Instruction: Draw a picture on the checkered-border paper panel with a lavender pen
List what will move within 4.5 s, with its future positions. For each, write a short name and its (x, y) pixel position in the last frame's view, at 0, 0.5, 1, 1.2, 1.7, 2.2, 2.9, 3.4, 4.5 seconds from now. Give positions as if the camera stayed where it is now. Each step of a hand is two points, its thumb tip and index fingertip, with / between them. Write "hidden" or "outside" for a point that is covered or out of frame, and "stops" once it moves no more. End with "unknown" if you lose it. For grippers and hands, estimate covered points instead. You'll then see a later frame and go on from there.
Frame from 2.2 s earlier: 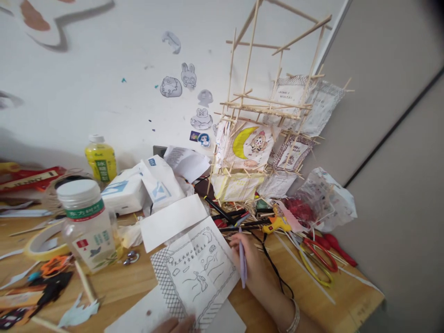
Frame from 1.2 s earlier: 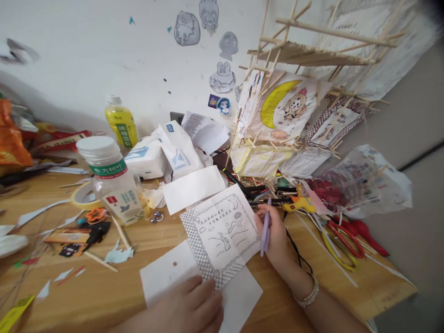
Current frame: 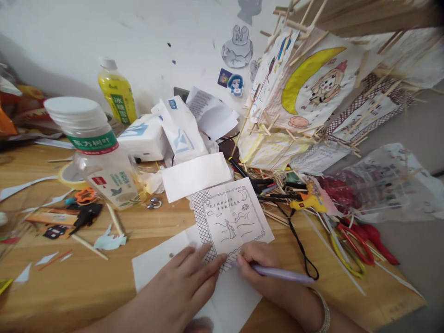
lavender pen: (276, 273) (273, 275) (273, 278) (273, 278) (274, 280) (275, 284) (276, 285) (276, 274) (276, 278)
right hand: (240, 255)/(251, 271) (240, 253)/(251, 271) (238, 255)/(250, 275) (239, 255)/(250, 275) (239, 259)/(250, 278) (236, 262)/(245, 281) (237, 261)/(247, 280) (239, 255)/(250, 271) (239, 260)/(251, 277)

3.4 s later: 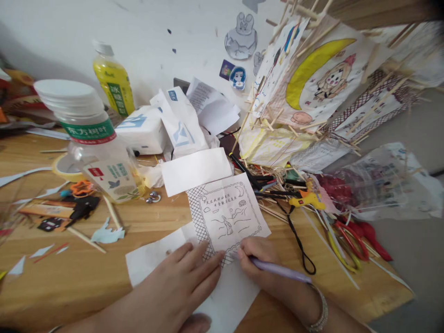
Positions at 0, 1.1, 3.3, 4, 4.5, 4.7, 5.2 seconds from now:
lavender pen: (275, 268) (275, 272) hidden (278, 273) (280, 261) stops

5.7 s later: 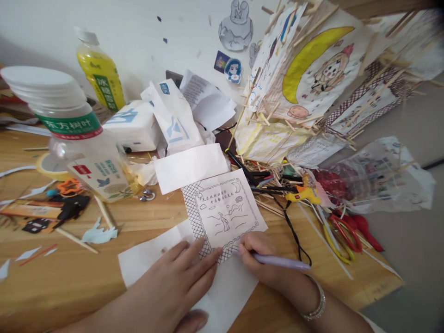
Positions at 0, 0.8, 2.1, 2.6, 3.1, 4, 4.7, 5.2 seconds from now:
lavender pen: (275, 261) (260, 228) (278, 246) (289, 238) (267, 233) (229, 223) (227, 220) (224, 222)
checkered-border paper panel with drawing: (223, 214) (222, 218) (226, 193) (223, 245) (232, 249) (228, 258) stops
left hand: (203, 313)/(220, 273) (192, 247)/(195, 232) (203, 233)/(215, 210) (196, 244)/(215, 236) (197, 256)/(205, 241) (206, 289)/(211, 256) (194, 287)/(204, 258) (206, 290)/(205, 259)
right hand: (243, 246)/(252, 260) (256, 210)/(250, 201) (263, 213)/(265, 202) (277, 222)/(271, 207) unknown

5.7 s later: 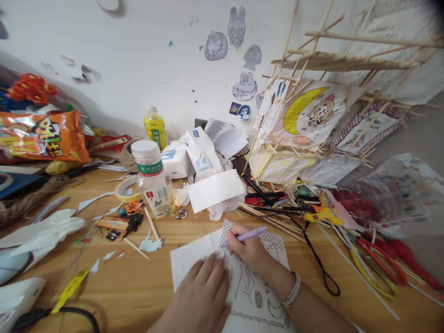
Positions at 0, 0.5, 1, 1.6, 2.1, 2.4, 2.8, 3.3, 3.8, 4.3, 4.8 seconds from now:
lavender pen: (246, 236) (245, 235) (244, 235) (244, 234) (245, 238) (244, 238) (243, 238) (243, 238) (257, 230) (244, 237) (245, 236)
checkered-border paper panel with drawing: (253, 278) (252, 279) (252, 279) (253, 278) (253, 280) (254, 280) (254, 279) (253, 278) (253, 267) (252, 269) (252, 271)
left hand: (232, 305)/(229, 276) (231, 304)/(229, 275) (232, 304)/(229, 275) (234, 300)/(229, 281) (233, 301)/(229, 284) (235, 300)/(229, 283) (233, 301)/(229, 283) (232, 307)/(230, 282) (228, 307)/(231, 267) (227, 306)/(229, 272) (228, 310)/(230, 273)
right hand: (227, 234)/(235, 248) (227, 234)/(235, 247) (227, 234)/(235, 247) (226, 234)/(233, 249) (225, 237)/(233, 252) (225, 237)/(233, 251) (226, 237)/(234, 251) (226, 237)/(235, 249) (234, 223)/(240, 239) (226, 234)/(234, 248) (227, 236)/(234, 248)

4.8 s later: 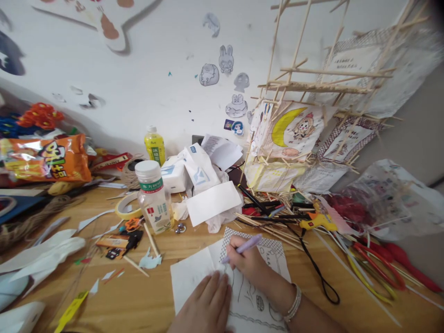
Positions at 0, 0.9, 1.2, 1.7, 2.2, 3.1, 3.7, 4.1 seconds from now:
lavender pen: (243, 247) (244, 247) (246, 246) (245, 253) (244, 253) (243, 252) (243, 257) (243, 257)
left hand: (231, 330)/(231, 288) (235, 328)/(231, 289) (235, 324)/(232, 297) (236, 320)/(232, 303) (236, 321)/(232, 303) (235, 322)/(232, 303) (235, 317)/(233, 309) (235, 318)/(233, 308)
right hand: (226, 248)/(234, 260) (228, 247)/(236, 259) (229, 245)/(236, 258) (226, 250)/(234, 267) (226, 251)/(234, 266) (227, 252)/(237, 265) (226, 254)/(234, 269) (224, 256)/(233, 270)

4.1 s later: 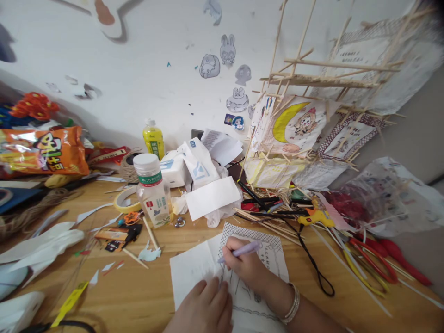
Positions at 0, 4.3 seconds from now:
lavender pen: (241, 251) (264, 232)
right hand: (223, 249)/(231, 263) (242, 228)/(238, 232)

